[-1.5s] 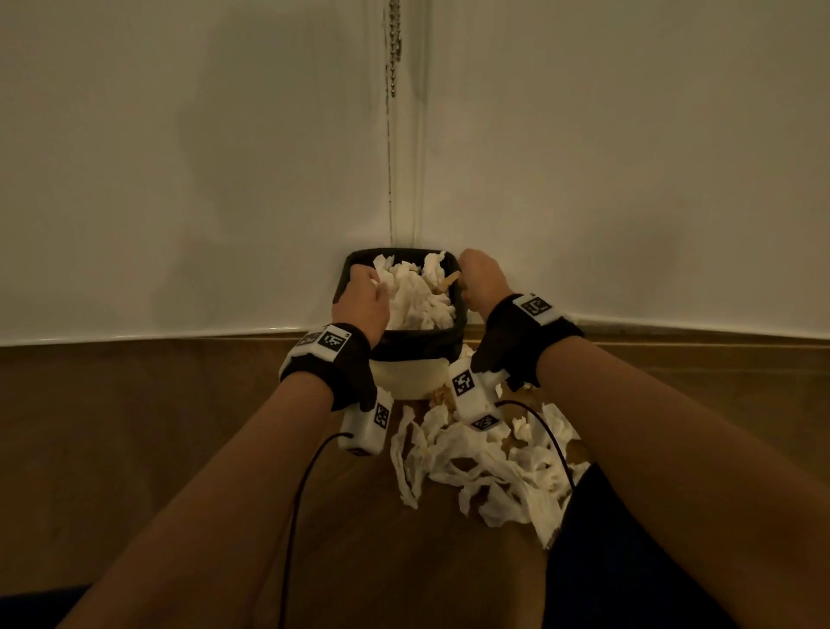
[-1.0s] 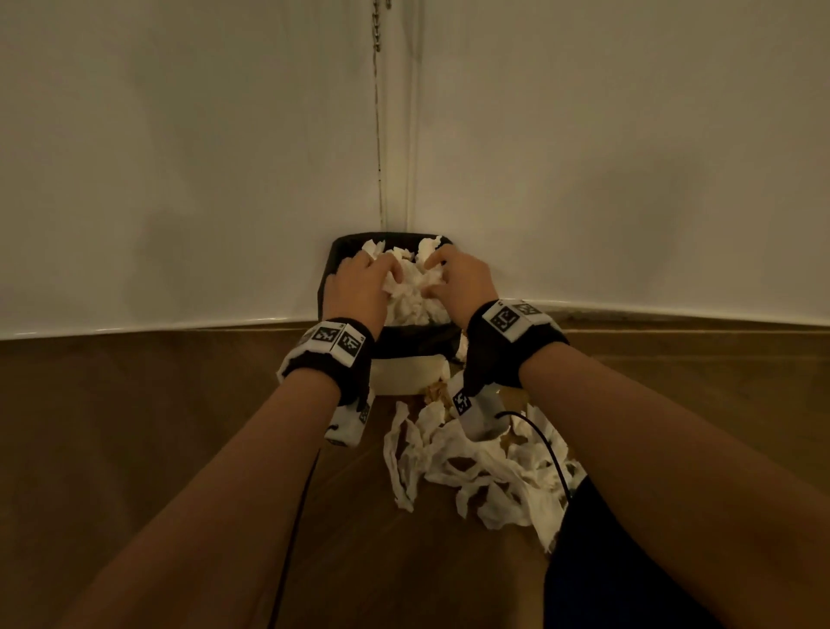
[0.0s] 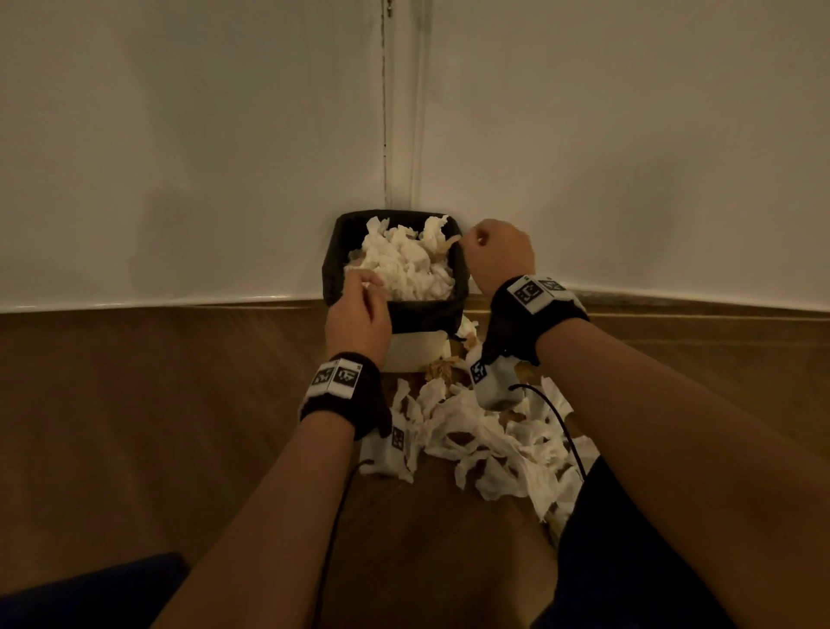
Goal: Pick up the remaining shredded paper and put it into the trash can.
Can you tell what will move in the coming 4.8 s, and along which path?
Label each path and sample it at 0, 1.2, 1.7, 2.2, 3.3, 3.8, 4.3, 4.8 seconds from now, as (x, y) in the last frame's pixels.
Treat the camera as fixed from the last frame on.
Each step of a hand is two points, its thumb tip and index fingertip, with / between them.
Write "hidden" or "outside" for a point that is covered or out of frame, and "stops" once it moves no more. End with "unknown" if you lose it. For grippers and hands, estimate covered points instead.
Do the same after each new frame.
white tissue strip: (398, 418) (398, 418) (386, 399) (390, 384) (426, 101) (391, 186) (391, 244) (398, 232)
crumpled brown paper piece: (442, 370) hidden (470, 350) (491, 291) (517, 126) (472, 218) (425, 271) hidden
left hand: (372, 285)/(381, 287) (395, 434)/(396, 442) (369, 417)/(370, 406) (374, 299)/(376, 320) (382, 146)/(391, 115) (380, 166)/(388, 186) (379, 257)/(368, 243) (397, 276)/(390, 278)
right hand: (473, 229)/(477, 253) (429, 372)/(443, 363) (473, 344)/(466, 340) (521, 256)/(520, 277) (542, 162)/(525, 138) (478, 220)/(474, 211) (423, 251)/(419, 258) (409, 263)/(421, 269)

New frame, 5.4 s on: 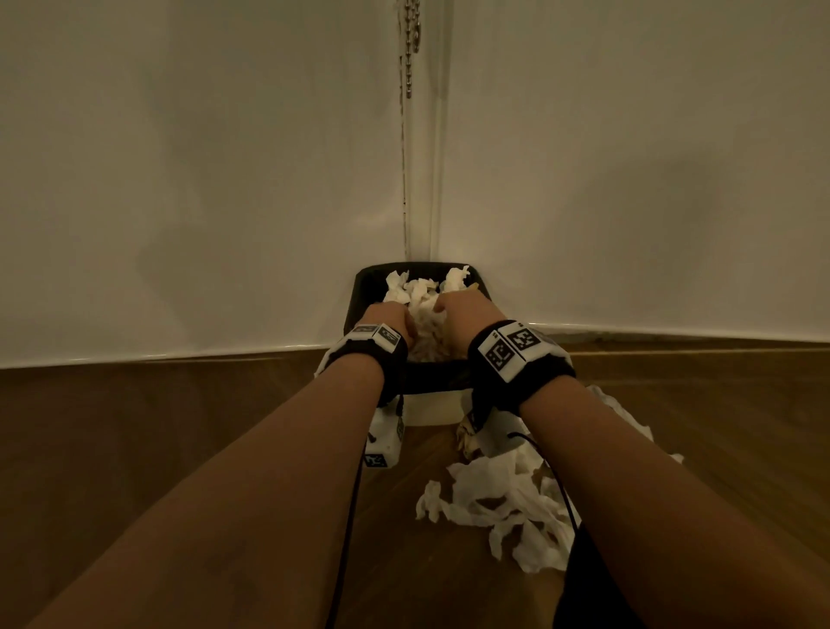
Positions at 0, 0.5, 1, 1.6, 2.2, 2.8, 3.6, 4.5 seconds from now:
white and brown paper wad: hidden hidden hidden (476, 489) (476, 489) (476, 489) (489, 472) (526, 474)
left hand: (412, 331)/(403, 324) (407, 333)/(399, 323) (392, 325)/(398, 326) (415, 335)/(412, 335) (424, 318)/(415, 311) (433, 420)/(434, 421) (469, 531)/(476, 490) (448, 493)/(453, 486)
right hand: (445, 325)/(444, 306) (408, 347)/(414, 322) (430, 327)/(418, 298) (413, 374)/(427, 328) (414, 356)/(424, 332) (531, 419)/(538, 450) (502, 499)/(494, 484) (534, 486)/(531, 461)

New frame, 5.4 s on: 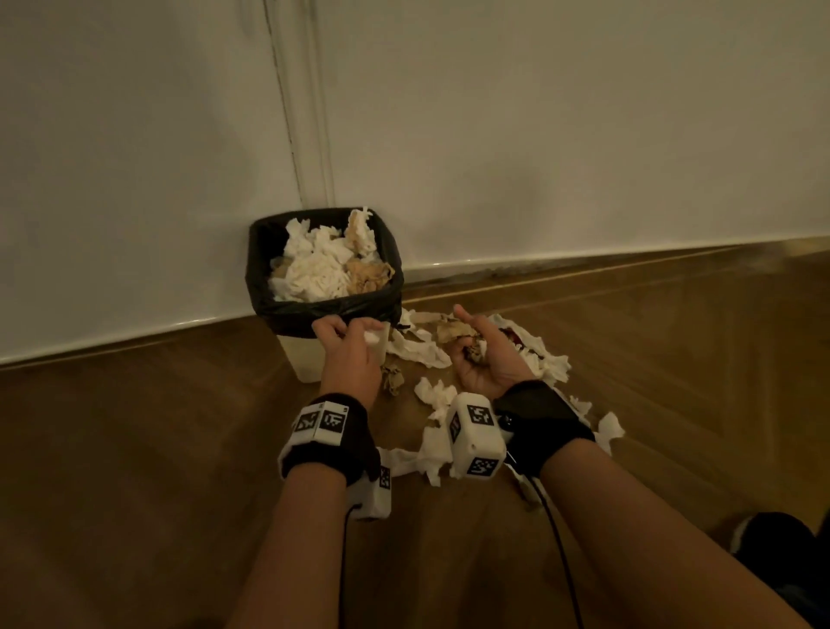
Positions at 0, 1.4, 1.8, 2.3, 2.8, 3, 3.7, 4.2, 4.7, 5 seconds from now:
white and brown paper wad: (462, 337) hidden hidden (351, 269) stops
crumpled white tissue: hidden (399, 458) (399, 458) (399, 458) (399, 458) (399, 458) (399, 458) (399, 458) (454, 459) (435, 441)
left hand: (362, 348)/(375, 325) (342, 289)/(331, 285) (333, 260)/(334, 255) (330, 281)/(340, 282) (438, 435)/(446, 422) (454, 464)/(450, 456) (420, 470)/(454, 428) (422, 454)/(432, 438) (437, 430)/(420, 438) (406, 431)/(405, 430)
right hand: (463, 313)/(452, 310) (355, 282)/(352, 263) (328, 313)/(327, 287) (375, 296)/(350, 289) (501, 376)/(480, 375) (523, 424)/(501, 416) (527, 495)/(523, 447) (512, 483)/(512, 476) (519, 452)/(520, 469) (536, 460)/(538, 454)

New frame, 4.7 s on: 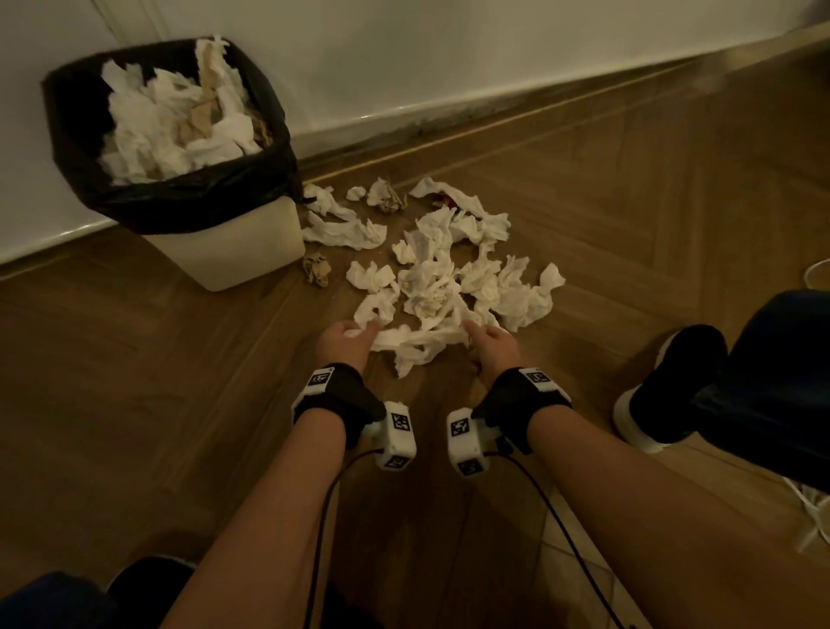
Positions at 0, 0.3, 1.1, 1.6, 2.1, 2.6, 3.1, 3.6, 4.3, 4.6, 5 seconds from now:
crumpled white tissue: (393, 340) (371, 326) (359, 318) (321, 296) (121, 86) (21, 54) (81, 93) stops
brownish paper scrap: hidden (486, 344) (488, 353) (414, 254) (318, 127) (114, 44) (62, 78) stops
crumpled brown paper ball: (315, 270) (315, 270) (315, 270) (315, 270) (315, 270) (315, 270) (315, 270) (315, 270) (308, 276) (305, 278) (300, 281)
white tissue wad: (370, 276) (370, 276) (370, 276) (370, 276) (370, 276) (370, 276) (370, 276) (370, 276) (357, 285) (366, 297) (378, 299)
left hand: (375, 315)/(361, 327) (343, 322)/(344, 322) (351, 318)/(352, 300) (326, 277)/(335, 260) (121, 96)/(140, 77) (54, 52)/(11, 36) (117, 136)/(130, 132) (271, 168)/(282, 168) (319, 281)/(331, 248) (323, 281)/(320, 258) (313, 299)/(316, 284)
right hand: (462, 321)/(465, 336) (480, 324)/(482, 319) (479, 322)/(477, 315) (464, 272)/(454, 291) (321, 144)/(314, 111) (97, 49)/(114, 36) (158, 47)/(116, 41) (355, 142)/(335, 130) (382, 321)/(347, 280) (382, 324)/(355, 290) (386, 290)/(380, 292)

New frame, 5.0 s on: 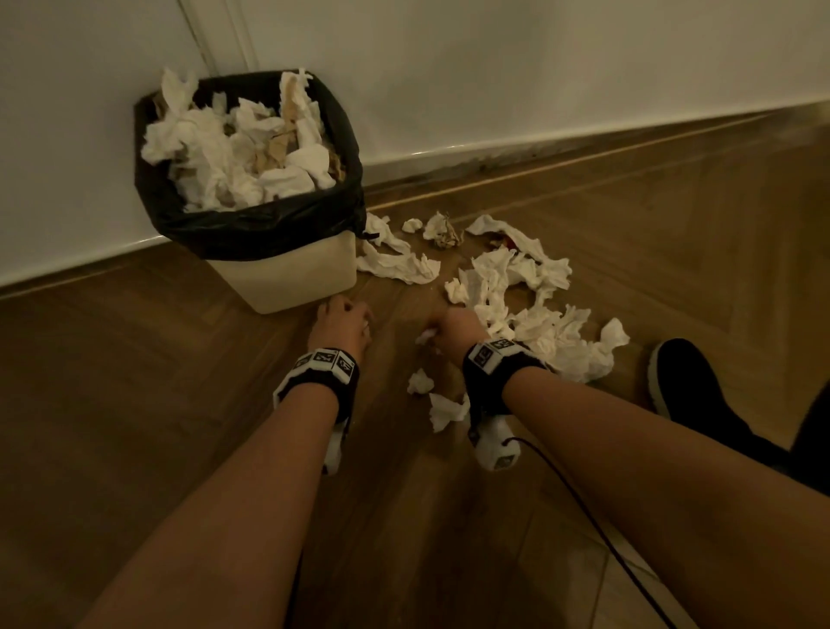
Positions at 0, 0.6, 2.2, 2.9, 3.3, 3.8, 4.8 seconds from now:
crumpled brown paper ball: (350, 311) (340, 307) (253, 163) (241, 182) stops
white tissue wad: (427, 337) (450, 310) (284, 169) (307, 146) stops
left hand: (360, 330)/(366, 316) (348, 306)/(351, 298) (245, 169)/(244, 151) (292, 220)/(289, 210) (356, 360)/(361, 352) (361, 426)/(358, 405) (324, 352)/(317, 355)
right hand: (437, 330)/(429, 330) (445, 289)/(438, 299) (290, 151)/(286, 145) (414, 233)/(407, 215) (409, 398)/(414, 361) (424, 336)/(414, 341) (405, 316)/(398, 316)

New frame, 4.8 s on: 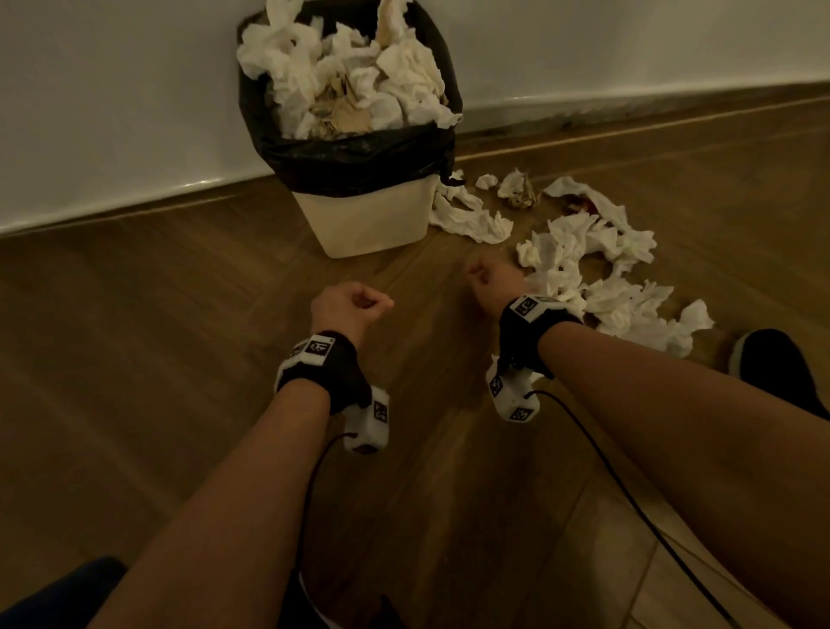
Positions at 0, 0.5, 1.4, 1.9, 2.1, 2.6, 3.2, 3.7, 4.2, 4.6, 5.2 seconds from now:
twisted white tissue strip: hidden hidden hidden hidden hidden hidden (562, 298) (562, 298) (557, 310) (560, 320) (533, 313)
crumpled white tissue clump: (558, 283) (558, 283) (558, 283) (558, 283) (558, 283) (558, 283) (566, 282) (572, 281) (610, 272) (611, 292) (616, 303)
left hand: (392, 301)/(385, 303) (390, 277)/(388, 270) (433, 156)/(433, 141) (331, 44)/(335, 38) (329, 26)/(328, 36) (336, 10)/outside (552, 314)/(554, 308) (518, 376)/(539, 343) (522, 370)/(542, 363) (527, 350)/(528, 344) (503, 319)/(495, 322)
right hand: (472, 275)/(463, 274) (443, 283)/(441, 279) (502, 124)/(494, 132) (391, 17)/(398, 47) (388, 33)/(362, 26) (450, 21)/outside (578, 293)/(550, 268) (560, 314)/(549, 303) (614, 272)/(614, 256) (624, 290)/(624, 290) (604, 304)/(595, 303)

